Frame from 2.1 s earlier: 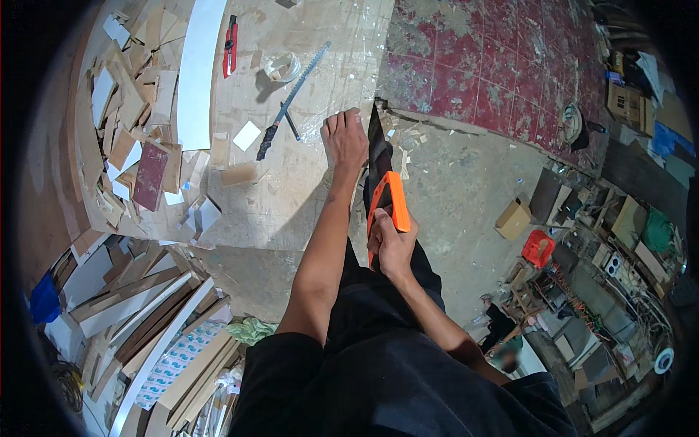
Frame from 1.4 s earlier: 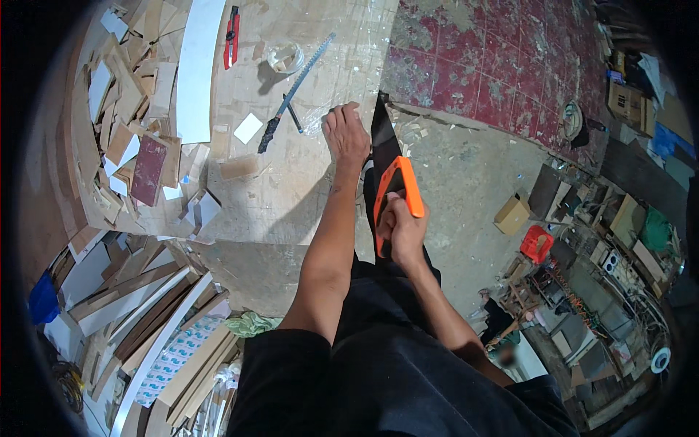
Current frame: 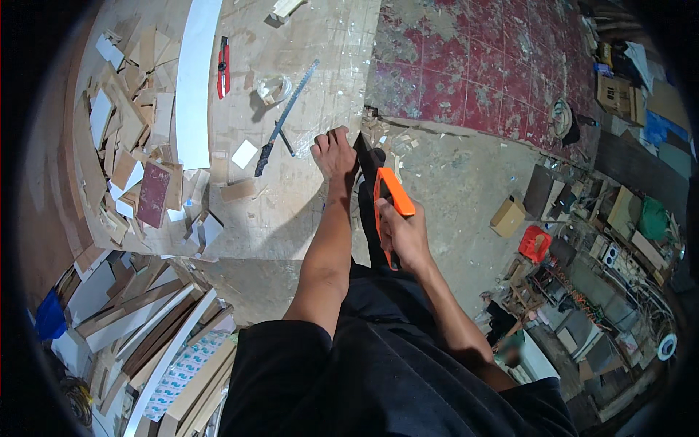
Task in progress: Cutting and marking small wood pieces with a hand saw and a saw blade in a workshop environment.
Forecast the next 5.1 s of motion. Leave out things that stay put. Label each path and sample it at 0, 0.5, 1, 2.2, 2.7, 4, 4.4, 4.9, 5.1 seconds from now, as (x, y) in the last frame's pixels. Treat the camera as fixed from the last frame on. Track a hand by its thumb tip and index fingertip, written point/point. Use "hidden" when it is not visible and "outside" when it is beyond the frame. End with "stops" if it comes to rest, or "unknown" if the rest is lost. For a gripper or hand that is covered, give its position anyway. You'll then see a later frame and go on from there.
right hand: (383, 196)/(386, 213) (389, 181)/(392, 200) (387, 173)/(390, 193) (380, 192)/(385, 208) (382, 191)/(380, 208) (392, 195)/(390, 214) (390, 194)/(390, 217) (378, 193)/(378, 213) (385, 189)/(386, 210)

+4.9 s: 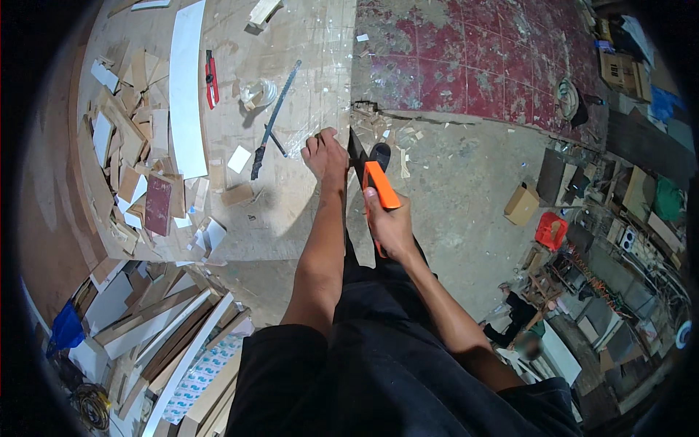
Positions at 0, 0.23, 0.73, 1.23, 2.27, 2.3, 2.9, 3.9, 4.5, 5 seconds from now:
hand saw with orange handle: (365, 169) (368, 167) (369, 159) (361, 154) (363, 160) (364, 157) (364, 177) (365, 207) (396, 175) (395, 177)
left hand: (331, 140)/(330, 132) (330, 142)/(330, 134) (331, 140)/(333, 134) (333, 137)/(334, 131) (332, 140)/(332, 135) (334, 140)/(334, 134) (332, 139)/(332, 133) (331, 146)/(330, 141) (295, 141)/(290, 135) (280, 172)/(284, 168)
right hand: (366, 188)/(368, 208) (373, 183)/(377, 204) (381, 159)/(381, 179) (366, 170)/(370, 189) (360, 190)/(374, 204) (358, 184)/(373, 197) (370, 211)/(378, 214) (367, 232)/(372, 233) (392, 211)/(402, 218) (395, 212)/(405, 221)

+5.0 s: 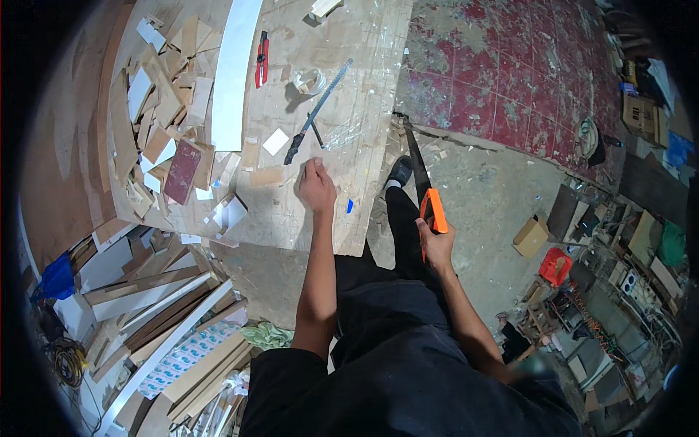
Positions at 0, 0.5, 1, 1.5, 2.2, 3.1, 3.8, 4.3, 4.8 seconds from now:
hand saw with orange handle: (424, 186) (425, 194) (421, 201) (428, 203) (398, 188) (391, 177) (396, 178) (413, 181) (394, 176)
small wood block: hidden hidden (329, 222) (364, 193) (373, 169) (375, 166) stops
left hand: (314, 161)/(317, 158) (309, 192)/(306, 191) (332, 227)/(327, 216) (370, 194)/(369, 183) (370, 171)/(378, 163) stops
right hand: (419, 219)/(427, 229) (421, 225)/(428, 234) (419, 230)/(425, 240) (423, 245)/(431, 255) (390, 236)/(397, 245) (381, 221)/(387, 226) (393, 213)/(401, 216) (397, 230)/(405, 235) (378, 219)/(385, 224)

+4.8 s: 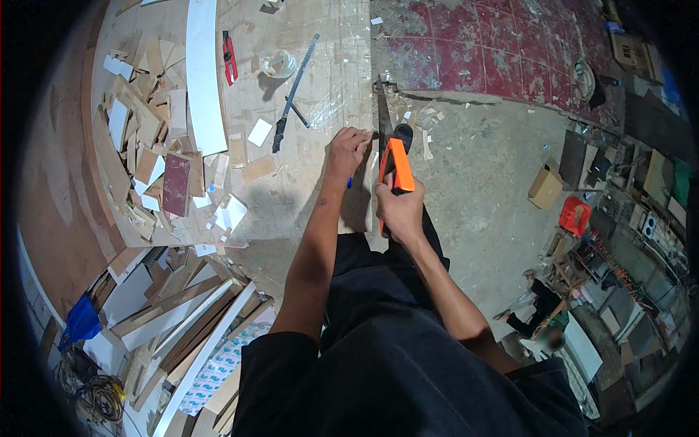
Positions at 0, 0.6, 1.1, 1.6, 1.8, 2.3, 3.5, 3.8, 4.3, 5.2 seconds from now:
hand saw with orange handle: (387, 141) (434, 189) (371, 227) (331, 155) (320, 153) (300, 160) stops
small wood block: (370, 135) (338, 175) (285, 289) (261, 338) (261, 339) (266, 317) (243, 211) (248, 208) (253, 205) (242, 286)
thin saw blade with black taped grip: (293, 93) (293, 93) (293, 93) (293, 93) (293, 93) (293, 93) (293, 93) (293, 93) (293, 93) (310, 89)
left hand: (363, 142)/(368, 132) (331, 175)/(336, 162) (261, 290)/(283, 268) (249, 346)/(253, 323) (253, 348)/(252, 328) (267, 325)/(252, 308) (251, 209)/(239, 203) (255, 210)/(245, 201) (258, 206)/(248, 199) (244, 292)/(235, 285)
right hand: (377, 187)/(384, 191) (411, 238)/(418, 242) (432, 268)/(436, 273) (392, 140)/(399, 145) (377, 133)/(393, 133) (327, 107)/(353, 90) (358, 183)/(368, 182) (354, 181)/(365, 180) (344, 184)/(357, 183) (317, 88)/(339, 81)

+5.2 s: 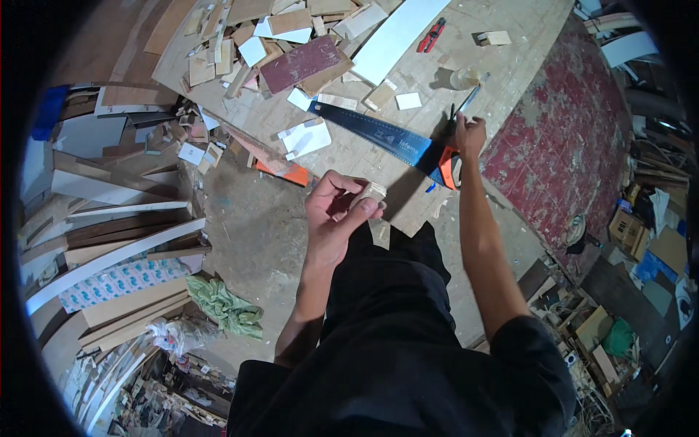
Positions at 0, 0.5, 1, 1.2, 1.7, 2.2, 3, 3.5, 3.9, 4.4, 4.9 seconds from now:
small wood block: (371, 197) (429, 232) (432, 198) stops
thin saw blade with black taped grip: (461, 110) (482, 132) (464, 234) (451, 232) (448, 227) (456, 224) (458, 220) (459, 217) (458, 220) stops
left hand: (370, 203)/(357, 190) (427, 240)/(424, 218) (427, 199)/(436, 197) stops
right hand: (457, 112)/(468, 121) (467, 130)/(467, 139) (437, 233)/(430, 235) (425, 228)/(418, 231) (420, 222)/(417, 217) (428, 219)/(429, 212) (431, 214)/(429, 211) (431, 217)/(428, 214) (432, 213)/(430, 211) (429, 221)/(428, 216) (432, 221)/(429, 214)

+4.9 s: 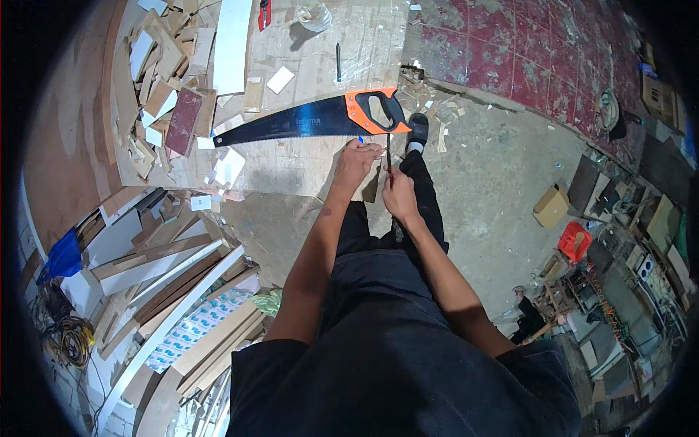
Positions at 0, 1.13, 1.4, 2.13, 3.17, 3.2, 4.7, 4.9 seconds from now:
thin saw blade with black taped grip: (391, 177) (390, 166) (390, 166) (390, 168) (384, 173) (387, 172) (385, 160) (400, 163)

